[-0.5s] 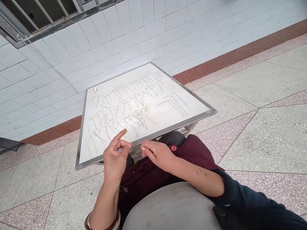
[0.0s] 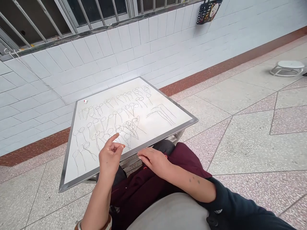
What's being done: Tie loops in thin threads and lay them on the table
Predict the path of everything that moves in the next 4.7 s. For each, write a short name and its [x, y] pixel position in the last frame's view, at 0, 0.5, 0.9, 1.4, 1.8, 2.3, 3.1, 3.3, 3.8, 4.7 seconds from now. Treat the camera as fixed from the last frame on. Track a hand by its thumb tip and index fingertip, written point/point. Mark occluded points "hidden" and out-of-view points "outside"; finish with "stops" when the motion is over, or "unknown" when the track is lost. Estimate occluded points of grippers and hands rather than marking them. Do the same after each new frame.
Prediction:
thin pale thread: hidden hidden [164, 120] [149, 130] [146, 130] [143, 132] [138, 126] [137, 128] [137, 165] [140, 170]
left hand: [123, 145]/[118, 135] [122, 149]/[121, 144] [114, 155]/[113, 152] [106, 153]/[102, 148] [108, 151]/[104, 147] [109, 153]/[107, 147] [110, 153]/[109, 147] [111, 153]/[108, 147] [124, 151]/[117, 144] [130, 158]/[123, 147]
right hand: [140, 157]/[137, 158] [168, 125]/[166, 127] [165, 120]/[165, 121] [151, 130]/[151, 130] [147, 131]/[147, 131] [144, 131]/[144, 132] [138, 125]/[139, 127] [137, 126]/[137, 127] [128, 155]/[130, 157] [134, 152]/[129, 148]

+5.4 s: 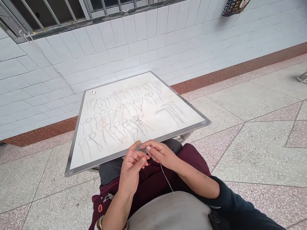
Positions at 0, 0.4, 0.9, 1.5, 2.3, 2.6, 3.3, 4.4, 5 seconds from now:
thin pale thread: [161, 167] [144, 156] [142, 154] [168, 168] [170, 173] [171, 172] [171, 172] [162, 170] [163, 164]
left hand: [145, 155]/[140, 142] [141, 157]/[139, 144] [136, 161]/[134, 147] [144, 150]/[141, 138] [139, 162]/[137, 145] [137, 163]/[137, 146] [145, 153]/[141, 136] [149, 148]/[143, 135] [144, 142]/[143, 133]
right hand: [148, 147]/[141, 148] [146, 155]/[143, 158] [148, 150]/[146, 153] [149, 148]/[146, 150] [148, 154]/[143, 155] [149, 154]/[144, 156] [148, 152]/[147, 152] [151, 147]/[149, 149] [153, 145]/[151, 144]

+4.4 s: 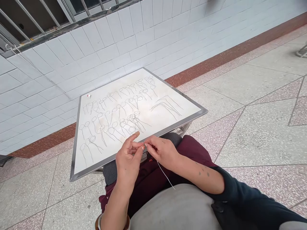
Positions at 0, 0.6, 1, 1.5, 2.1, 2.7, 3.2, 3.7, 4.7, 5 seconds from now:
thin pale thread: [159, 165] [160, 160] [159, 158] [144, 143] [142, 142] [140, 143] [142, 143] [141, 140] [141, 142] [140, 143]
left hand: [144, 146]/[138, 134] [138, 140]/[138, 131] [144, 141]/[138, 129] [141, 137]/[135, 128] [142, 139]/[134, 129] [138, 141]/[133, 132] [140, 137]/[134, 126] [139, 135]/[135, 127] [140, 138]/[135, 128] [137, 137]/[134, 129]

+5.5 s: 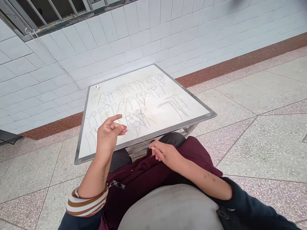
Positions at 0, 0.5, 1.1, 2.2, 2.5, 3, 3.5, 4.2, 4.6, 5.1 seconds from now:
thin pale thread: [140, 138] [137, 137] [138, 135] [141, 136] [141, 138] [142, 138] [141, 137] [137, 142] [140, 143] [140, 147]
left hand: [124, 125]/[121, 116] [134, 129]/[130, 119] [138, 131]/[133, 120] [120, 130]/[127, 126] [134, 137]/[134, 128] [135, 142]/[135, 132] [127, 140]/[123, 130] [125, 140]/[122, 132] [132, 144]/[128, 135] [138, 145]/[131, 136]
right hand: [154, 149]/[151, 152] [141, 139]/[140, 139] [140, 139]/[139, 140] [146, 137]/[144, 137] [144, 138]/[142, 137] [147, 134]/[146, 138] [152, 130]/[151, 132] [146, 144]/[143, 142] [145, 141]/[143, 142] [141, 149]/[141, 151]

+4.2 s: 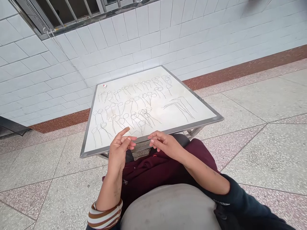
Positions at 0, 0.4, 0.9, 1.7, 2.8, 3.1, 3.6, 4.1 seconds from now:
thin pale thread: hidden hidden hidden hidden hidden hidden [172, 103] [155, 118]
left hand: [131, 136]/[129, 128] [137, 141]/[134, 132] [144, 142]/[137, 133] [154, 147]/[152, 142] [147, 150]/[147, 147] [148, 151]/[147, 148] [147, 152]/[146, 148] [144, 153]/[143, 149]
right hand: [151, 141]/[148, 140] [151, 138]/[149, 140] [147, 146]/[146, 148] [174, 115]/[174, 118] [182, 112]/[177, 111] [178, 109]/[176, 108] [171, 108]/[171, 105] [156, 119]/[155, 120]

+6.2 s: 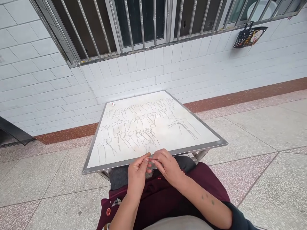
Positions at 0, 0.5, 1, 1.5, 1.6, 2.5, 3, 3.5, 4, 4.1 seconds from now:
thin pale thread: [150, 160] [152, 180] [156, 178] [164, 172] [167, 163] [163, 173] [163, 164] [159, 172] [162, 170] [160, 171]
left hand: [148, 157]/[150, 154] [150, 162]/[150, 155] [147, 159]/[147, 149] [143, 166]/[142, 152] [135, 163]/[133, 150] [146, 162]/[145, 149] [126, 157]/[125, 145] [148, 154]/[144, 142] stops
right hand: [153, 160]/[153, 163] [154, 161]/[151, 160] [153, 156]/[151, 157] [157, 154]/[155, 156] [162, 150]/[160, 152] [154, 158]/[150, 160] [158, 151]/[153, 152] [152, 158]/[150, 155] [154, 156]/[151, 156] [154, 156]/[152, 155]

